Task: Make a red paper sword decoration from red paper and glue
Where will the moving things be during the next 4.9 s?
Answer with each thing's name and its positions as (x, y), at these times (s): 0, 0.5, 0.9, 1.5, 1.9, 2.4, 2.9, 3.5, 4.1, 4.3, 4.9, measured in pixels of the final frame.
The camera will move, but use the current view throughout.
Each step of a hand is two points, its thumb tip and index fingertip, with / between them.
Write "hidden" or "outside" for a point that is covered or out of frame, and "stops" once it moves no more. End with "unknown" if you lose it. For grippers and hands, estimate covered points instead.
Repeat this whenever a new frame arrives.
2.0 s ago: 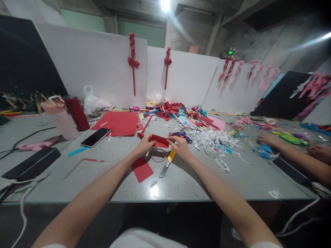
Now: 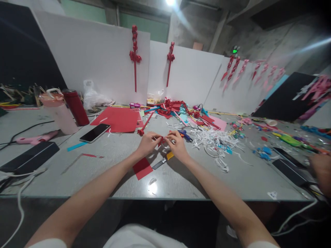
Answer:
thin white tape roll: (164, 146) (164, 146) (165, 147) (164, 146) (164, 145) (166, 142) (169, 144) (170, 141) (173, 138) stops
left hand: (161, 138)/(163, 139) (163, 139)/(165, 140) (163, 141)/(166, 141) (163, 139)/(163, 140) (161, 136)/(160, 137) (155, 131)/(155, 133) (153, 130)/(153, 131) stops
right hand: (165, 138)/(164, 139) (165, 139)/(164, 139) (165, 139)/(164, 141) (164, 140)/(162, 140) (162, 139)/(160, 136) (165, 137)/(167, 141) (165, 137)/(168, 143) (166, 137)/(171, 142) (168, 135)/(171, 140) stops

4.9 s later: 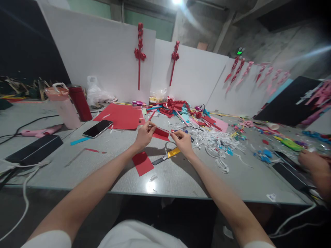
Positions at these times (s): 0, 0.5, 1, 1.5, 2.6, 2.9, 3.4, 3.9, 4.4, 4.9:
folded red paper strip: (161, 134) (162, 134) (162, 134) (163, 140) (160, 144) (156, 136) (153, 133) (159, 139) stops
thin white tape roll: (175, 136) (176, 135) (176, 131) (174, 133) (172, 133) (159, 125) (154, 120) (160, 127) stops
yellow utility knife: (168, 155) (168, 155) (168, 155) (168, 155) (168, 155) (168, 154) (176, 137) (172, 136) stops
left hand: (157, 127)/(155, 129) (157, 127)/(155, 129) (156, 126)/(154, 128) (158, 135)/(159, 134) (166, 139)/(163, 144) (159, 129)/(159, 131) (155, 126)/(155, 127) (161, 133)/(161, 136) (160, 133)/(162, 136) (160, 136)/(160, 140)
right hand: (172, 133)/(172, 137) (172, 133)/(172, 136) (173, 133)/(172, 134) (173, 135)/(173, 138) (169, 136)/(168, 134) (168, 155)/(168, 147) (177, 139)/(176, 141) (173, 135)/(170, 139) (173, 136)/(171, 142) (171, 137)/(171, 143)

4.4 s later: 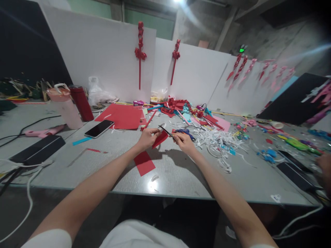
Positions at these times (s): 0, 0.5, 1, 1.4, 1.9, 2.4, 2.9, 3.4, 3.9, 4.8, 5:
folded red paper strip: (160, 139) (161, 139) (160, 139) (159, 138) (152, 131) (160, 144) (163, 142) (158, 141) (162, 143) (166, 142) (166, 142)
thin white tape roll: (162, 127) (162, 129) (162, 129) (161, 129) (155, 125) (166, 136) (168, 132) (181, 128) (170, 145) hidden hidden
yellow utility knife: (172, 136) (172, 137) (171, 137) (170, 137) (170, 141) (172, 151) stops
left hand: (162, 133)/(163, 136) (161, 136)/(161, 139) (160, 135)/(162, 137) (160, 134)/(162, 136) (153, 127)/(153, 131) (161, 139)/(164, 141) (165, 138)/(165, 134) (161, 135)/(161, 138) stops
right hand: (174, 136)/(172, 142) (173, 137)/(172, 143) (171, 136)/(169, 142) (170, 136)/(169, 142) (171, 142)/(170, 143) (167, 141)/(165, 139) (169, 138)/(168, 138) (177, 132)/(177, 134) (169, 137)/(167, 140) stops

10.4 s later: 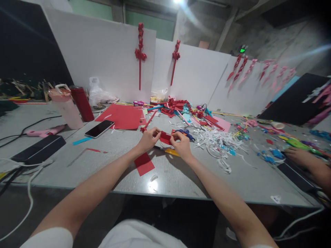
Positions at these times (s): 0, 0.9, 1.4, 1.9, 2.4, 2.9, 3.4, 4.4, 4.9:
folded red paper strip: (165, 138) (162, 131) (163, 129) (165, 133) (167, 134) (166, 136) (167, 138) (171, 133) (169, 132)
left hand: (162, 133)/(162, 134) (156, 128)/(154, 130) (157, 127)/(154, 129) (162, 131)/(160, 132) (163, 132)/(163, 132) (166, 137)/(163, 134) (166, 136)/(165, 138) (170, 138)/(167, 142) (166, 133)/(165, 138)
right hand: (172, 137)/(171, 139) (191, 127)/(190, 130) (197, 132)/(196, 126) (171, 137)/(171, 130) (171, 136)/(171, 132) (171, 136)/(171, 134) (172, 135)/(170, 137) (169, 136)/(169, 138) (175, 131)/(172, 133)

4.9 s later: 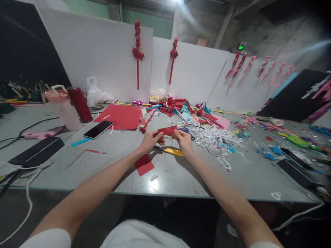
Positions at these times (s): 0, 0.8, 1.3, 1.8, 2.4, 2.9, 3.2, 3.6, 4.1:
folded red paper strip: (168, 131) (153, 124) (153, 123) (163, 129) (166, 127) (170, 133) stops
thin white tape roll: (166, 143) (166, 142) (167, 132) (165, 135) (164, 134) (163, 142) stops
left hand: (165, 133)/(164, 137) (148, 123)/(151, 126) (149, 127)/(152, 128) (160, 129)/(162, 133) (160, 131)/(163, 132) (161, 136)/(164, 137) stops
right hand: (174, 130)/(171, 132) (170, 147)/(168, 147) (172, 134)/(171, 135) (175, 131)/(172, 131) (174, 135)/(170, 130) (167, 142)/(168, 141) stops

